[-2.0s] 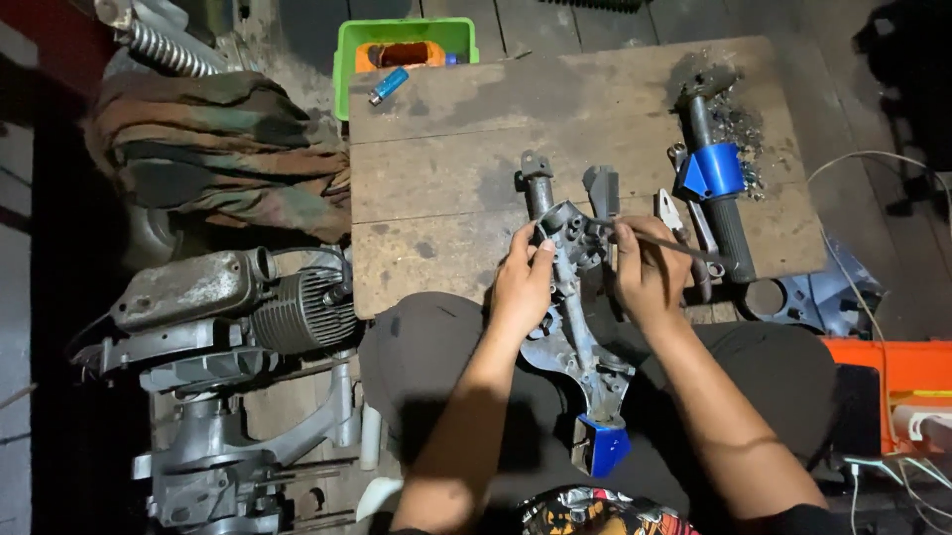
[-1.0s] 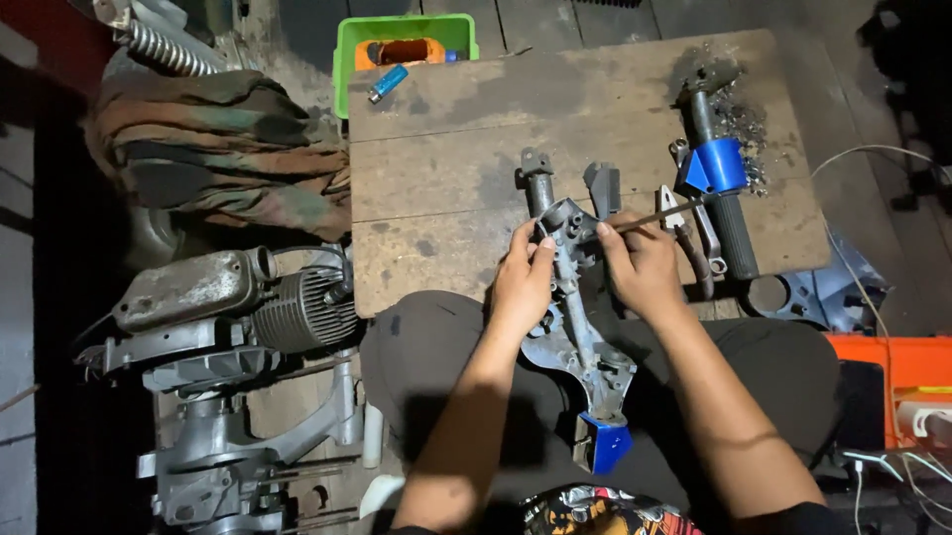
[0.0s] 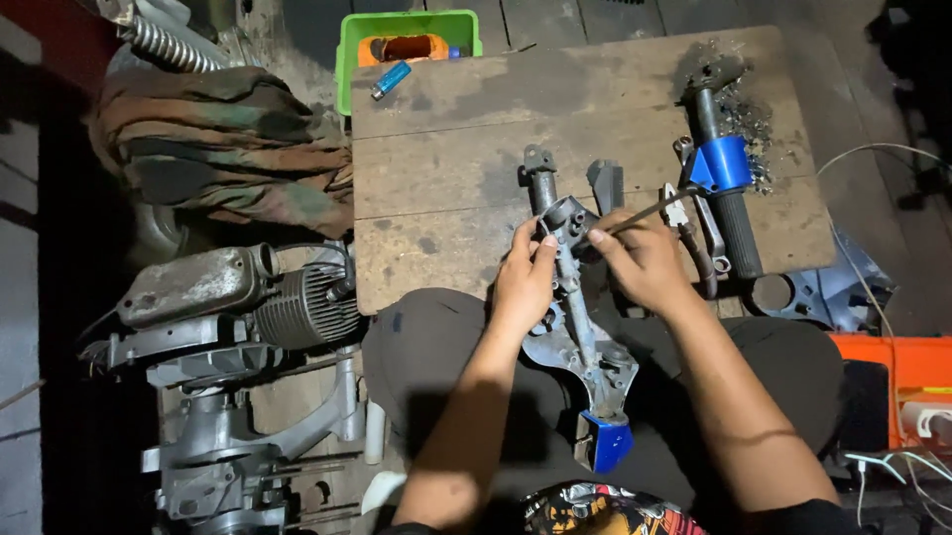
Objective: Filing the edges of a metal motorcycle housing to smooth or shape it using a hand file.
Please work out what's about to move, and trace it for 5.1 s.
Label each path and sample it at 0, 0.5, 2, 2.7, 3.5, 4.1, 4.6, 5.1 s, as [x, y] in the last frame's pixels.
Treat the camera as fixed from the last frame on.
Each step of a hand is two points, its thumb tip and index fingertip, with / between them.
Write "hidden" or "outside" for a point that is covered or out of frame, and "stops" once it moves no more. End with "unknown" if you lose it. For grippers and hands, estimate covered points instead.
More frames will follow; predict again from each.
blue metal handlebar housing: [579, 330] [580, 330] [605, 317] [696, 367] [687, 371] [771, 314] [767, 220] [772, 231]
long thin hand file: [643, 214] [626, 207] [659, 223] [813, 262] [821, 245] [730, 161] [652, 90] [661, 98]
left hand: [552, 239]/[542, 223] [554, 240]/[542, 221] [544, 267]/[545, 297] [680, 406]/[676, 387] [651, 445]/[664, 405] [798, 411]/[800, 360] [836, 341]/[803, 255] [819, 320]/[786, 235]
right hand: [592, 229]/[597, 244] [588, 228]/[590, 237] [658, 254]/[649, 278] [754, 292]/[744, 308] [761, 293]/[715, 313] [702, 191]/[685, 227] [653, 176]/[659, 207] [655, 168]/[654, 182]

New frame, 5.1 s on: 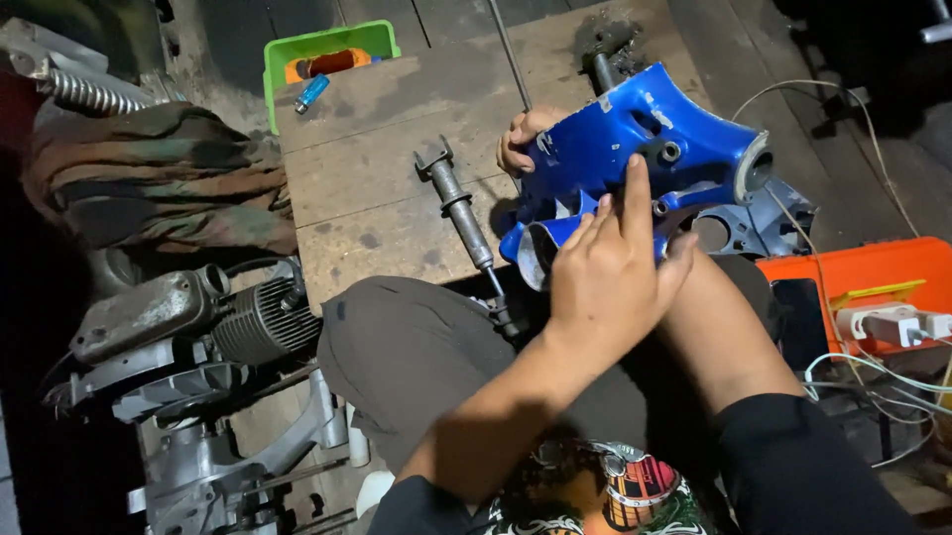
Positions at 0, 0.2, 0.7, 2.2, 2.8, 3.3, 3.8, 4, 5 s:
blue metal handlebar housing: [632, 163] [633, 161] [591, 152] [568, 164] [486, 182] [480, 183] [463, 226] [474, 281] [518, 252]
long thin hand file: [513, 65] [513, 60] [487, 63] [489, 56] [561, 115] [617, 141] [590, 157] [585, 156] [553, 188]
left hand: [688, 236]/[636, 163] [673, 227]/[637, 161] [626, 222]/[595, 151] [602, 245]/[580, 160] [493, 225]/[471, 183] [456, 214]/[456, 149] [397, 200]/[433, 199] [426, 246]/[423, 207] [431, 223]/[444, 184]
right hand: [529, 129]/[529, 142] [518, 128]/[533, 147] [473, 128]/[499, 148] [523, 126]/[515, 146] [536, 123]/[521, 145] [562, 144]/[540, 171] [556, 163]/[540, 188] [544, 192]/[532, 215] [526, 213]/[550, 230]

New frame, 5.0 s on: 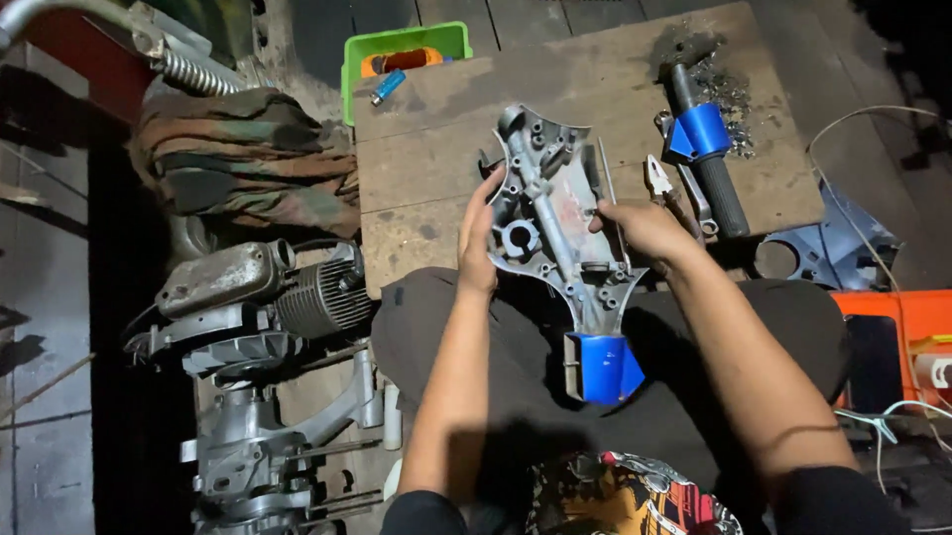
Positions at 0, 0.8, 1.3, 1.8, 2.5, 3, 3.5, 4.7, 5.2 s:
blue metal handlebar housing: [565, 245] [561, 237] [541, 255] [578, 196] [578, 207] [572, 211] stops
long thin hand file: [607, 186] [616, 192] [592, 252] [666, 153] [645, 176] [699, 218] [646, 249] [621, 294] [624, 311]
left hand: [482, 207]/[499, 172] [485, 200]/[497, 181] [509, 260]/[539, 214] [571, 255]/[526, 182] [574, 253]/[531, 193] [550, 261]/[527, 197] stops
right hand: [577, 208]/[600, 229] [584, 195]/[603, 216] [617, 234]/[606, 229] [648, 193]/[638, 199] [632, 204]/[622, 214] [672, 207]/[661, 209] [604, 242]/[595, 244] [584, 262]/[587, 270] [589, 279]/[594, 280]

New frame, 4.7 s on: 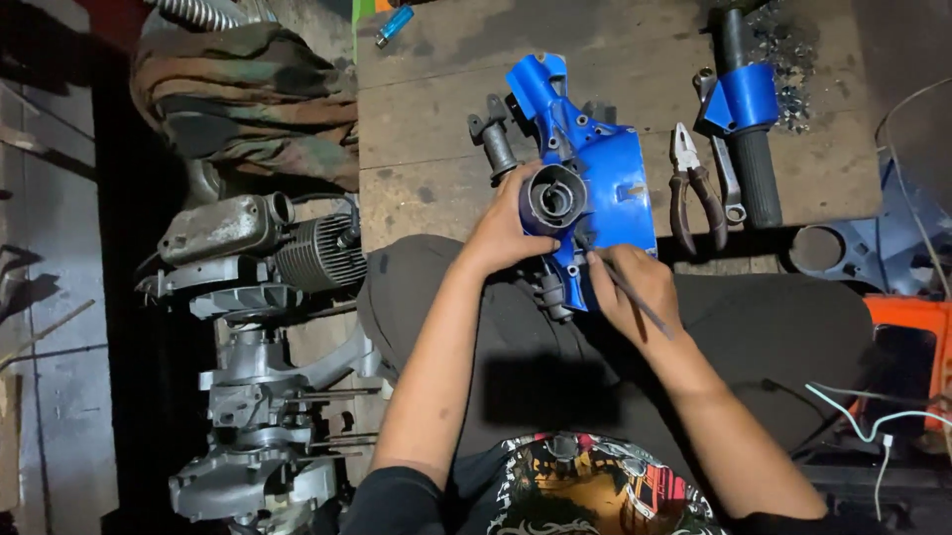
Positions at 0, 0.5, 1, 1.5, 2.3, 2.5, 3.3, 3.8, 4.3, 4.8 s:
blue metal handlebar housing: [585, 186] [585, 185] [586, 183] [587, 174] [583, 166] [589, 166] [577, 157] stops
long thin hand file: [628, 291] [628, 312] [615, 308] [624, 292] [705, 249] [701, 178] [640, 174] [626, 169] [656, 155] [625, 162]
left hand: [558, 246]/[541, 171] [560, 244]/[544, 171] [563, 252]/[548, 174] [564, 249]/[564, 172] [568, 227]/[550, 151] [566, 238]/[560, 164] [578, 253]/[568, 170] stops
right hand: [590, 251]/[594, 260] [593, 272]/[599, 272] [588, 264]/[594, 281] [596, 255]/[599, 259] [659, 218]/[659, 212] [644, 162]/[646, 152] [604, 149]/[595, 151] [596, 142]/[583, 145] [612, 129]/[605, 127] [593, 130]/[590, 129]

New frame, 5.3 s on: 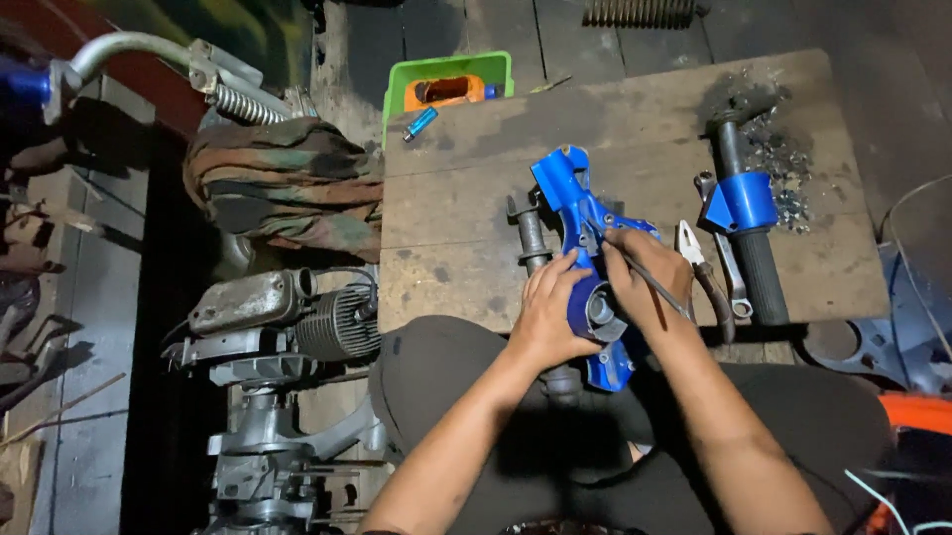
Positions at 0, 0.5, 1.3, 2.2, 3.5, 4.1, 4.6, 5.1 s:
long thin hand file: [640, 272] [632, 270] [622, 274] [636, 272] [640, 195] [624, 210] [626, 205] [630, 207]
right hand: [609, 244]/[607, 243] [607, 242]/[602, 241] [600, 256]/[601, 257] [604, 244]/[598, 235] [605, 186]/[615, 181] [599, 196]/[605, 203] stops

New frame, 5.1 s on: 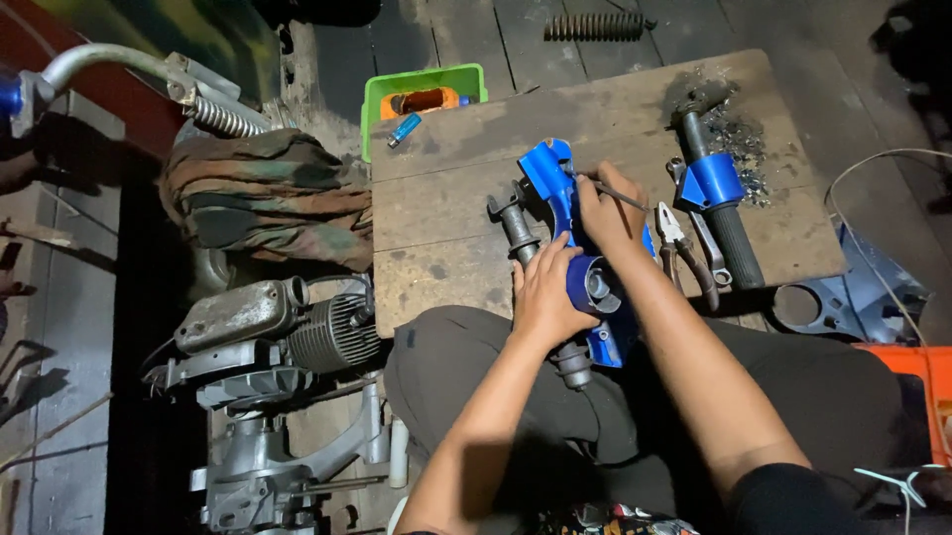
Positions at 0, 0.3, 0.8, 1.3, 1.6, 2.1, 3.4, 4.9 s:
long thin hand file: [610, 190] [611, 191] [644, 195] [639, 235] [637, 239] [637, 244] [637, 225] [636, 214]
right hand: [585, 181]/[587, 183] [585, 179]/[586, 183] [594, 180]/[601, 185] [602, 219]/[597, 213] [603, 219]/[594, 213] [610, 218]/[601, 214] [594, 219]/[600, 210] [601, 219]/[603, 222]

